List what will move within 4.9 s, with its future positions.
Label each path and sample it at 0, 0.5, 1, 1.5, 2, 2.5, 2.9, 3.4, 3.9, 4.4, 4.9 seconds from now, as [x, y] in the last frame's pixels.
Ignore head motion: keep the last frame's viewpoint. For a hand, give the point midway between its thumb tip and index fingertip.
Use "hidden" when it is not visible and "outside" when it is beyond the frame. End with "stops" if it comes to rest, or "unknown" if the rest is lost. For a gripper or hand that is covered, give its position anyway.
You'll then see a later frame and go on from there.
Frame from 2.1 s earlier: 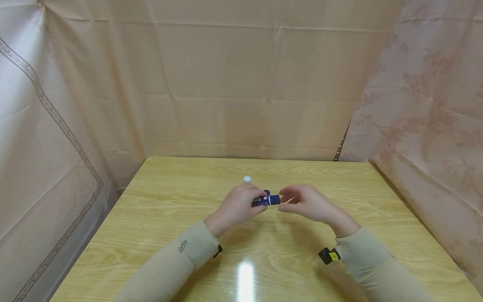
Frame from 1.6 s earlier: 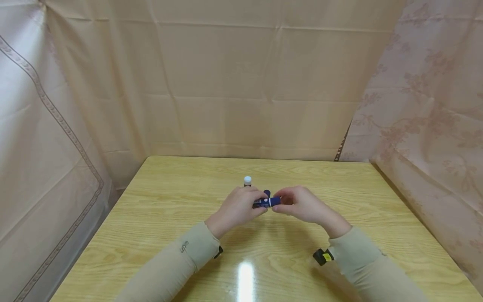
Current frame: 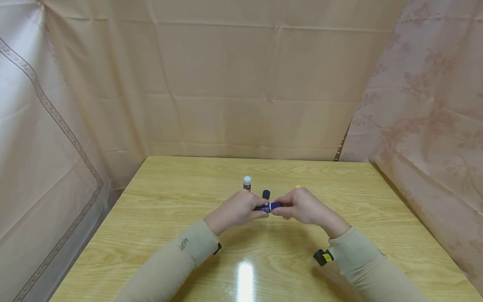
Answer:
dark blue glue stick: [262, 207] [263, 209] [266, 208] [267, 211] [264, 209] [263, 208] [263, 208] [263, 209] [262, 208] [255, 204] [250, 200]
dark blue cap: [275, 206] [277, 207] [280, 207] [279, 208] [279, 207] [279, 206] [279, 206] [279, 207] [280, 206] [290, 200] [296, 198]
left hand: [269, 214] [271, 214] [271, 214] [268, 216] [271, 216] [271, 215] [271, 215] [270, 215] [270, 215] [260, 212] [254, 207]
right hand: [273, 213] [273, 212] [273, 216] [274, 218] [274, 216] [273, 214] [273, 214] [274, 214] [273, 213] [286, 209] [290, 201]

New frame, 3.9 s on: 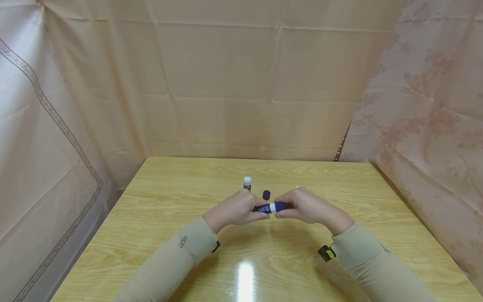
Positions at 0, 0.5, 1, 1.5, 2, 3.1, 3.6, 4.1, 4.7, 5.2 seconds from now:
dark blue glue stick: [263, 209] [255, 205] [250, 200] [250, 195] [244, 189] [243, 192] stops
dark blue cap: [280, 206] [291, 201] [296, 198] [297, 193] [291, 186] [278, 192] [273, 197] [270, 201] [268, 206] [268, 207]
left hand: [270, 216] [260, 212] [254, 208] [257, 200] [251, 195] [248, 197] stops
right hand: [274, 214] [286, 210] [290, 202] [294, 197] [290, 188] [278, 194] [273, 200] [270, 204] [269, 207] [269, 208]

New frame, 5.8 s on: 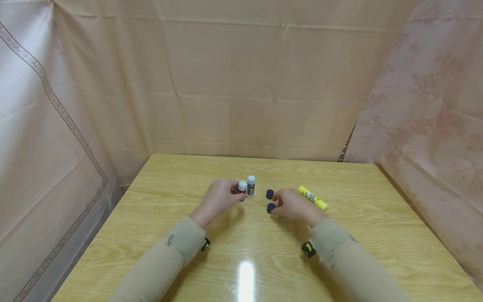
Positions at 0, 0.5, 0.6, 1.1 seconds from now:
right hand: [272, 206] [282, 193] [284, 190] [298, 186]

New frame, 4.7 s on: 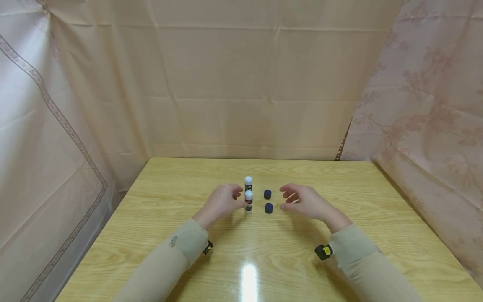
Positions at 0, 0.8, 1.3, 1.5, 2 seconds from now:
left hand: [247, 198] [242, 190] [245, 191] [248, 191] [259, 197]
right hand: [280, 199] [292, 189] [301, 186] [304, 186] [311, 188]

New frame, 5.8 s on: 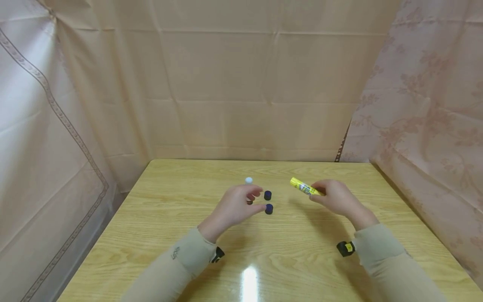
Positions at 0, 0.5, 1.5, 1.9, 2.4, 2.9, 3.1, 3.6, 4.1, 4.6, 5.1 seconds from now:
yellow glue stick: [303, 187] [295, 190] [297, 195] [299, 193] [303, 202] [304, 200] [306, 199] [302, 200] [298, 202] [289, 205] [284, 210]
yellow cap: [317, 194] [309, 194] [310, 192] [309, 185] [305, 186] [302, 183] [301, 183] [292, 189] [285, 196] [278, 201] [272, 205]
right hand: [311, 192] [303, 195] [305, 195] [302, 191] [301, 196] [298, 193] [298, 192] [292, 203] [289, 207] [283, 213] [279, 216]

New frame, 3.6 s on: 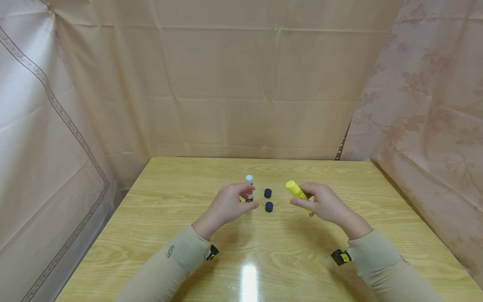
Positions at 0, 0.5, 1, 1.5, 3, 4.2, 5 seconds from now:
yellow glue stick: [303, 198] [298, 200] [290, 204] [284, 208] [281, 214] [280, 209] hidden
yellow cap: [292, 187] [285, 194] [278, 199] [273, 203] [269, 212] [266, 208] hidden
left hand: [258, 197] [261, 197] [270, 201] [271, 203] [270, 218] [266, 213] unknown
right hand: [293, 201] [290, 205] [283, 211] [279, 214] [276, 223] [274, 217] unknown

